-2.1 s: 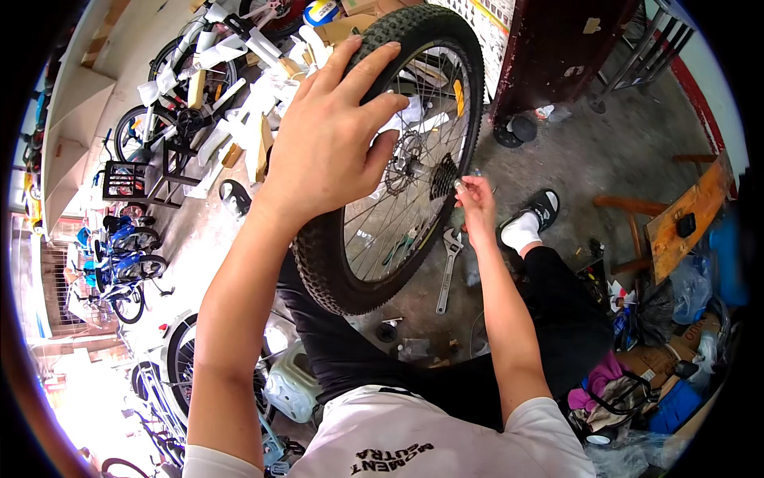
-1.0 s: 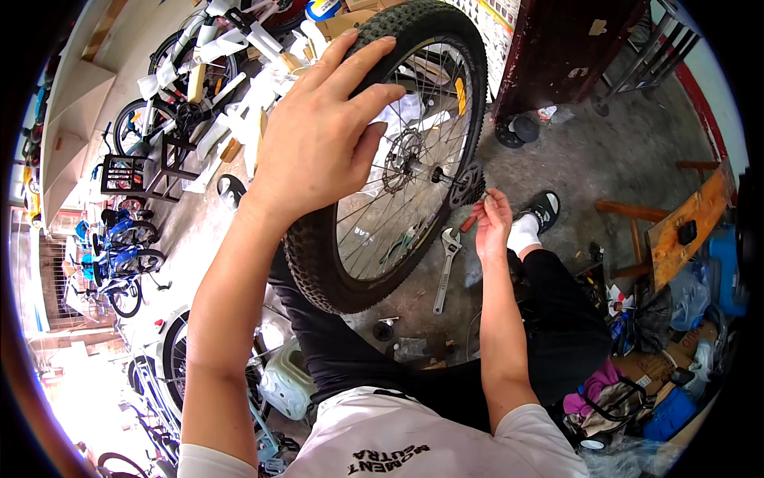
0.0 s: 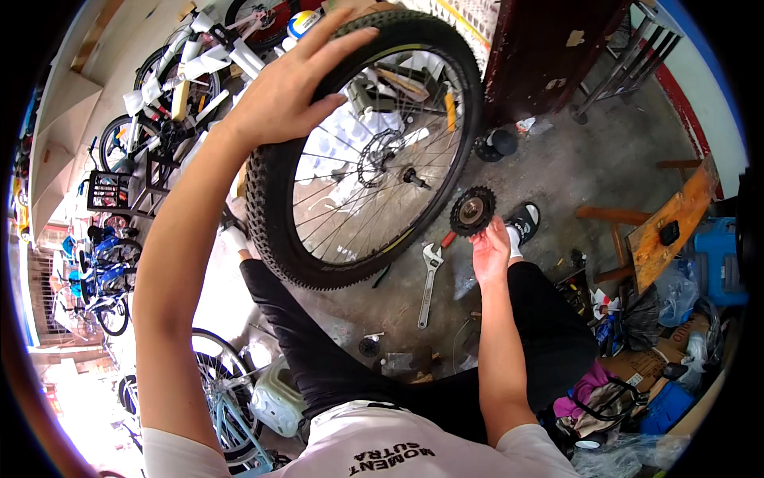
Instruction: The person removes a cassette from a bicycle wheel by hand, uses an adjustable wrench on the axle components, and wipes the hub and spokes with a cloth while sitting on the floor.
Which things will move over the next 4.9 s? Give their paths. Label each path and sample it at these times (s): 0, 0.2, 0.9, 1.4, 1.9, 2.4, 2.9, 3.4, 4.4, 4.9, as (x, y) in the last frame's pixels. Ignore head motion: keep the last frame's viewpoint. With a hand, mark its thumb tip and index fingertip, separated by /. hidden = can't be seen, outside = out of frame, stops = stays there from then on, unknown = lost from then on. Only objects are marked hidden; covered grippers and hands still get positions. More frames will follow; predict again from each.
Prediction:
bicycle wheel with knobby tire: (364, 152) (353, 151) (413, 98) (428, 90) (422, 112) stops
sprocket cassette: (473, 210) (477, 219) (478, 222) (471, 225) (441, 214) (412, 225) (428, 226) (406, 227) (352, 235) (352, 235)
white foam sheet: hidden hidden hidden hidden (294, 169) (296, 176) (358, 238) stops
clear plastic spoke protector disc: (394, 170) (382, 165) (414, 138) (416, 121) stops
left hand: (346, 92)/(385, 32) (300, 92)/(281, 50) (395, 39)/outside (343, 50)/(324, 10) (335, 266)/(324, 254) (303, 192)/(300, 187) (355, 231)/(352, 227) (347, 230)/(339, 232) (318, 246)/(323, 247) (336, 264)/(340, 267)
right hand: (491, 223)/(488, 213) (496, 233)/(494, 223) (496, 238)/(496, 225) (486, 241)/(489, 225) (456, 232)/(456, 210) (431, 226)/(413, 217) (446, 230)/(430, 218) (421, 232)/(415, 217) (353, 238)/(356, 231) (359, 238)/(361, 228)

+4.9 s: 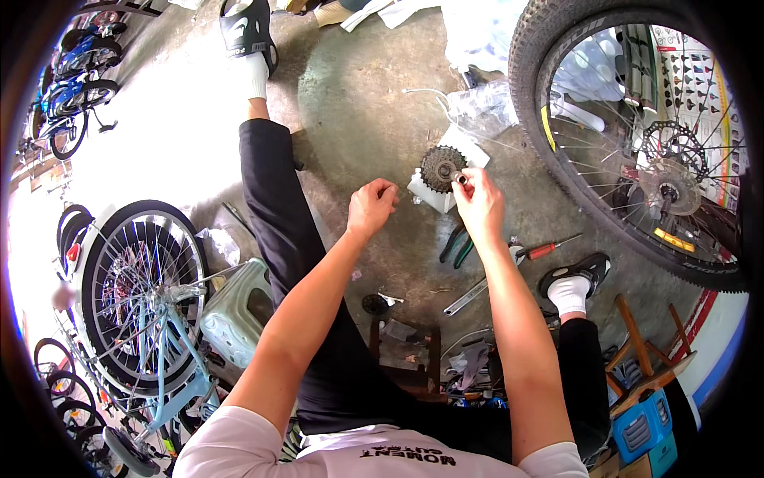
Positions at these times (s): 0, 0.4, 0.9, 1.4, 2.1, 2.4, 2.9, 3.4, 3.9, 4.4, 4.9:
bicycle wheel with knobby tire: (642, 143) (642, 143) (642, 143) (642, 143) (642, 143) (642, 143) (642, 143) (642, 143) (675, 144) (692, 186) (666, 174)
small metal freewheel remover socket: (461, 179) (449, 174) stops
clear plastic spoke protector disc: (668, 188) (668, 188) (668, 188) (668, 188) (668, 188) (668, 188) (668, 188) (668, 188) (681, 211) (681, 311) (662, 295)
left hand: (393, 189)/(394, 191) (395, 192)/(394, 194) (397, 193)/(395, 195) (397, 196)/(395, 198) (399, 197)/(396, 198) (400, 203)/(396, 203) (418, 234)/(413, 229) (544, 167)/(540, 128) unknown
right hand: (455, 184)/(466, 174) (446, 178)/(456, 168) (445, 178)/(454, 169) (442, 176)/(454, 168) (444, 176)/(455, 170) (441, 178)/(457, 167) (575, 293)/(587, 278) (639, 350)/(652, 333) (644, 351)/(654, 334) unknown

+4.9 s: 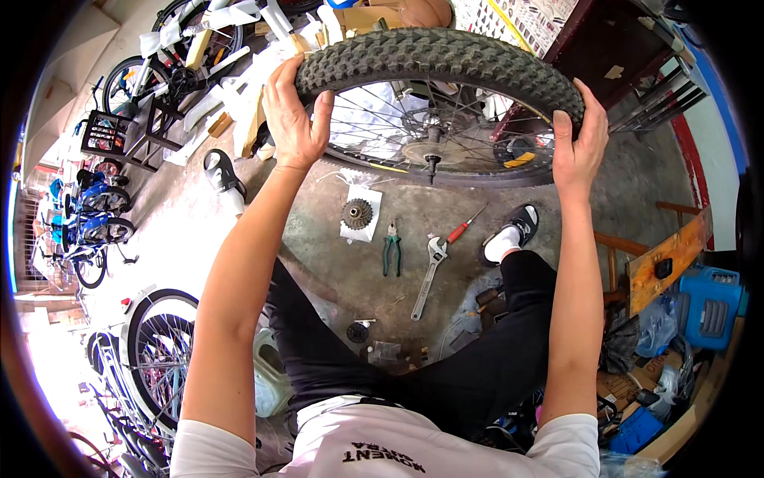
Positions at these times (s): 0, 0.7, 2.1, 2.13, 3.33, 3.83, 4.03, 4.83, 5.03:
bicycle wheel with knobby tire: (436, 110) (431, 106) (444, 153) (444, 156) (474, 217) (455, 229) (474, 232) (502, 191) (512, 193)
clear plastic spoke protector disc: (432, 153) (432, 149) (431, 185) (431, 190) (429, 226) (428, 236) (428, 240) (451, 180) (455, 180)
left hand: (332, 91)/(299, 57) (327, 95)/(292, 67) (338, 151)/(321, 94) (338, 156)/(321, 98) (433, 104)/(467, 48) (407, 119)/(430, 65) (437, 120)/(473, 74) (412, 183)/(407, 167) (424, 183)/(421, 168)
right hand: (556, 110)/(578, 84) (550, 97)/(575, 76) (539, 209)/(570, 164) (540, 214)/(572, 170) (479, 360)/(535, 302) (444, 390)/(506, 331) (452, 401)/(513, 347) (460, 323)/(524, 284) (464, 324)/(534, 281)

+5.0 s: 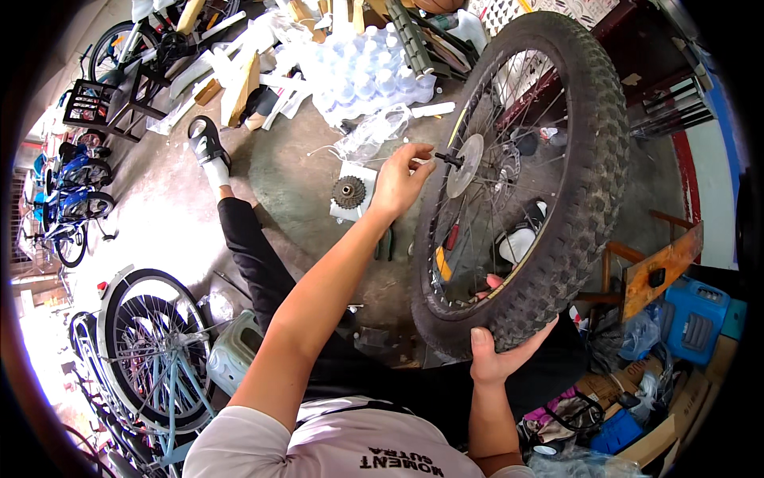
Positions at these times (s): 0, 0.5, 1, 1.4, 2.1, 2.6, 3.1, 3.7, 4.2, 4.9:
bicycle wheel with knobby tire: (519, 185) (524, 189) (524, 194) (520, 193) (513, 182) (514, 178) (532, 187) (539, 197) (533, 192) (548, 188)
clear plastic spoke protector disc: (464, 166) (469, 167) (475, 170) (459, 165) (352, 155) hidden hidden hidden hidden hidden
left hand: (429, 166)/(426, 149) (434, 157)/(431, 150) (444, 184)/(449, 193) (423, 184)/(428, 179) (337, 156)/(334, 155) (329, 156)/(327, 155) (405, 158)/(406, 160) (445, 156)/(442, 158) (450, 156)/(446, 158) (445, 185)/(445, 188)
right hand: (475, 328)/(548, 285) (483, 336)/(564, 291) (497, 335)/(568, 290) (508, 334)/(566, 285) (558, 329)/(580, 282) (536, 345)/(572, 287) (504, 339)/(547, 282) (502, 341)/(550, 285) (528, 335)/(564, 282) (632, 326)/(634, 275)

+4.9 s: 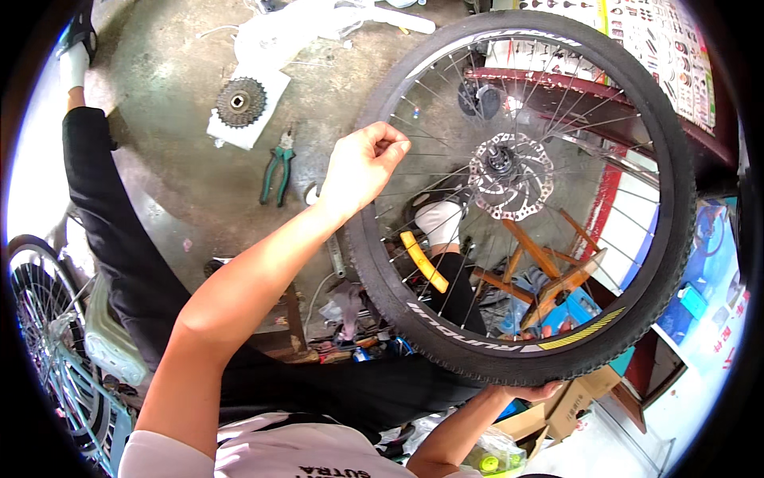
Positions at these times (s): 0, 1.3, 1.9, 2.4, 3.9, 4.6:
bicycle wheel with knobby tire: (522, 197) (520, 194) (522, 197) (523, 202) (598, 366) (592, 370)
left hand: (404, 146)/(400, 146) (485, 147)/(482, 142) (490, 145)/(480, 139) (446, 140)/(452, 119) (695, 327)/(728, 255) unknown
right hand: (562, 388)/(571, 332) (566, 387)/(576, 333) (569, 390)/(579, 329) (566, 386)/(576, 327) (429, 225)/(422, 215) (338, 232)/(342, 229)

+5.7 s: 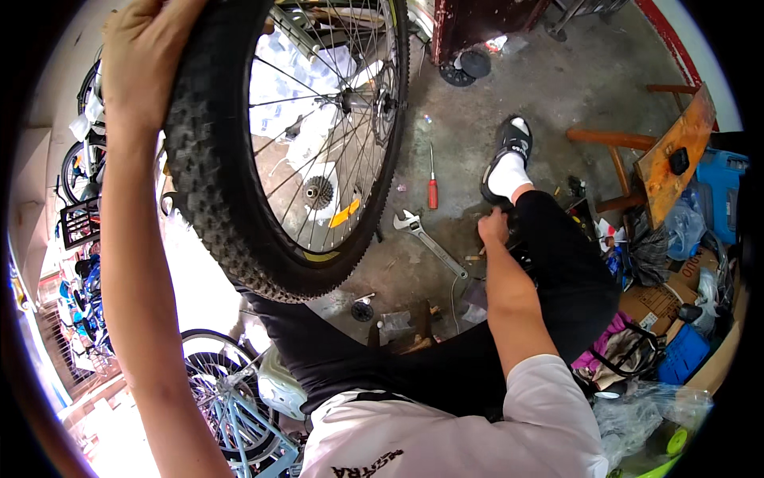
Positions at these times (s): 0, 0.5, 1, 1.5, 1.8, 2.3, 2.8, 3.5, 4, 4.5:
bicycle wheel with knobby tire: (292, 131) (324, 111) (325, 103) (307, 100) (313, 98) (305, 96) (319, 100) (337, 119) (317, 117) (329, 135)
small metal spanner: hidden hidden hidden hidden hidden (549, 253) (562, 265) (583, 286) (564, 260) (582, 255)
left hand: outside outside outside outside outside outside outside outside (195, 1)/outside (201, 3)/(191, 1)
right hand: (483, 215)/(495, 208) (427, 179)/(430, 178) (616, 215)/(610, 211) (541, 280)/(540, 276) (548, 249)/(560, 253) (541, 261)/(554, 253) (538, 214)/(546, 209) (590, 298)/(594, 293) (561, 281)/(567, 278) (589, 266)/(594, 264)

